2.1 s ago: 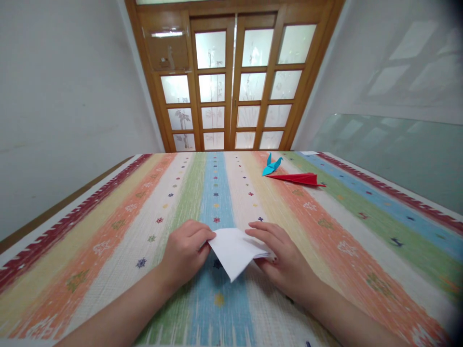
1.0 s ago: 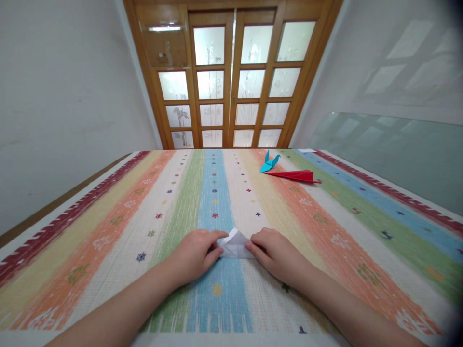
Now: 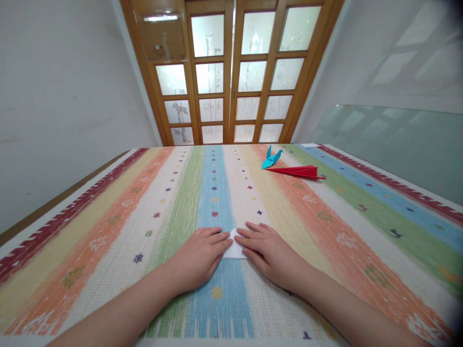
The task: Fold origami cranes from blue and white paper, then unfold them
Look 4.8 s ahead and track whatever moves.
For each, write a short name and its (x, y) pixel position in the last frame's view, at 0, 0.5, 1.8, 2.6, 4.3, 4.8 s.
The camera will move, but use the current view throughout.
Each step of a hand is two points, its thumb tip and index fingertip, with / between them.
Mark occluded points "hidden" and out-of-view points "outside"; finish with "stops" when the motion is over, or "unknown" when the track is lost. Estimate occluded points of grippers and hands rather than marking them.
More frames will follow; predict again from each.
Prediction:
white folded paper: (234, 248) (235, 243) (236, 246) (244, 247) (234, 248) (233, 248)
left hand: (221, 255)/(236, 242) (229, 258)/(241, 254) (223, 262)/(241, 260) (231, 273)/(241, 260) unknown
right hand: (245, 250)/(231, 238) (246, 248)/(232, 241) (246, 248)/(235, 230) (269, 251)/(253, 219) (250, 264)/(238, 249) (251, 263)/(237, 249)

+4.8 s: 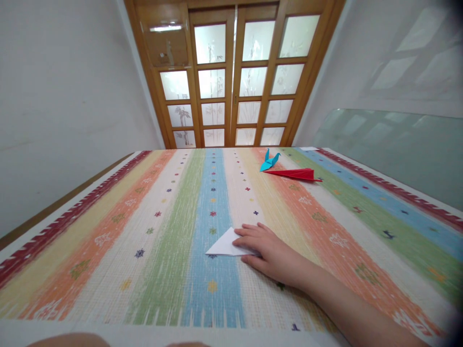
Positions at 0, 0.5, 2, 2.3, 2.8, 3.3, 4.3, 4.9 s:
white folded paper: (229, 245) (237, 247) (237, 237) (243, 253) (231, 265) (232, 261) (238, 241) (234, 236)
right hand: (245, 259)/(233, 246) (245, 259)/(234, 247) (257, 221)/(242, 218) (246, 230)/(234, 227) (239, 242)/(228, 233) (236, 241)/(227, 242) (249, 228)/(248, 229) (243, 234)/(241, 222)

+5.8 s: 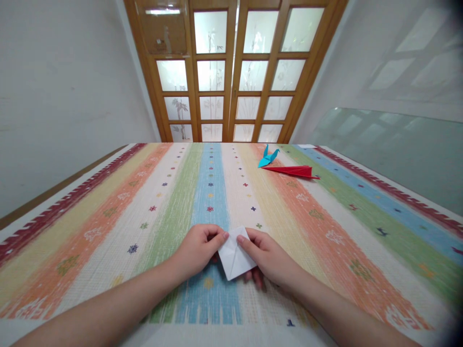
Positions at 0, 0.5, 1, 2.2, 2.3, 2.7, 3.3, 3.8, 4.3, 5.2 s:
white folded paper: (236, 254) (236, 250) (242, 251) (239, 240) (239, 240) (238, 252) (240, 255) (237, 249) (235, 247) (239, 260)
left hand: (229, 234)/(228, 247) (228, 233)/(234, 226) (232, 247)/(239, 236) (236, 259)/(226, 213) (236, 256)/(225, 213) (220, 235)/(226, 226) (230, 254)/(237, 252) (231, 263)/(238, 252) (232, 261)/(234, 253) (228, 250)/(235, 247)
right hand: (234, 238)/(232, 247) (234, 239)/(230, 241) (238, 235)/(235, 242) (240, 229)/(240, 235) (242, 229)/(240, 234) (236, 244)/(234, 239) (247, 247)/(244, 246) (250, 259)/(243, 257) (249, 257)/(243, 259) (247, 251)/(243, 251)

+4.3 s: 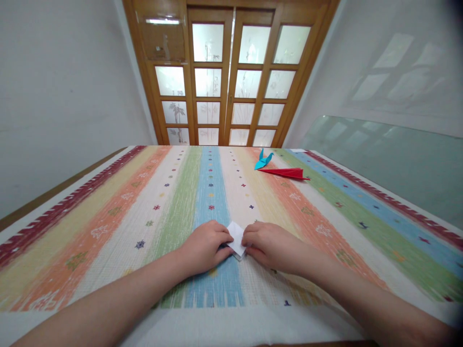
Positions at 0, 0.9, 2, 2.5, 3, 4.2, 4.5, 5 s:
white folded paper: (237, 240) (241, 251) (240, 252) (240, 252) (240, 252) (240, 249) (246, 231) (247, 245)
left hand: (235, 252)/(236, 245) (231, 243)/(237, 241) (233, 247)/(235, 247) (232, 251)/(237, 255) (221, 254)/(218, 261) (235, 242)/(239, 220) (236, 235)/(235, 236) (241, 246)/(235, 242)
right hand: (250, 248)/(244, 250) (248, 243)/(244, 243) (249, 252)/(241, 254) (250, 256)/(245, 256) (257, 253)/(254, 257) (250, 245)/(247, 239) (251, 240)/(254, 207) (251, 248)/(243, 244)

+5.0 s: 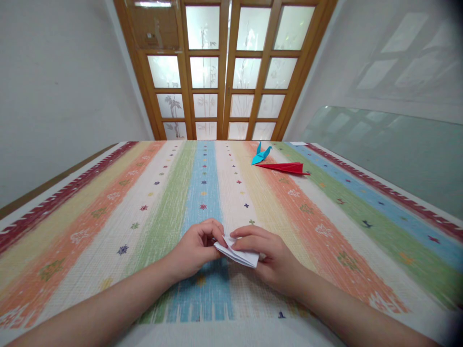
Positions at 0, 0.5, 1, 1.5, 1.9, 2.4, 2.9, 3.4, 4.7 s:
white folded paper: (236, 253) (238, 265) (237, 247) (232, 253) (231, 247) (231, 247) (229, 248) (231, 248) (233, 242)
left hand: (229, 253)/(223, 249) (229, 253)/(219, 247) (208, 228)/(216, 223) (227, 269)/(227, 261) (223, 254)/(232, 231) (224, 255)/(229, 253) (216, 264)/(212, 270) (218, 264)/(215, 266) (220, 244)/(225, 247)
right hand: (241, 256)/(231, 252) (245, 261)/(233, 261) (244, 248)/(236, 248) (244, 259)/(234, 261) (240, 245)/(239, 242) (240, 248)/(234, 248) (247, 246)/(235, 247) (248, 249)/(234, 247) (240, 247)/(231, 243)

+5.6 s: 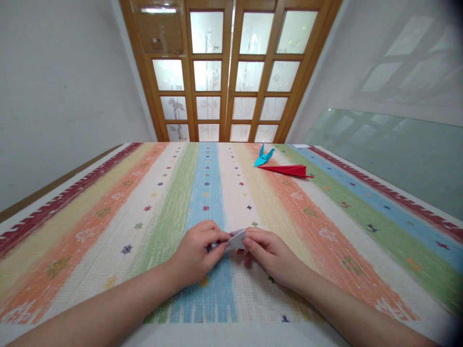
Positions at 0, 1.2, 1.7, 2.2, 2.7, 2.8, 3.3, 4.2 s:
white folded paper: (236, 241) (233, 251) (232, 242) (235, 240) (234, 240) (235, 242) (233, 250) (234, 245)
left hand: (226, 243)/(236, 243) (234, 265)/(230, 260) (229, 251)/(228, 230) (233, 245)/(229, 232) (235, 253)/(232, 249) (235, 255)/(232, 254) (232, 254)/(238, 250) (231, 240)/(230, 226)
right hand: (242, 240)/(234, 253) (236, 272)/(238, 247) (234, 255)/(243, 244) (240, 238)/(238, 228) (238, 240)/(241, 246) (240, 240)/(242, 245) (241, 253)/(240, 257) (239, 240)/(235, 237)

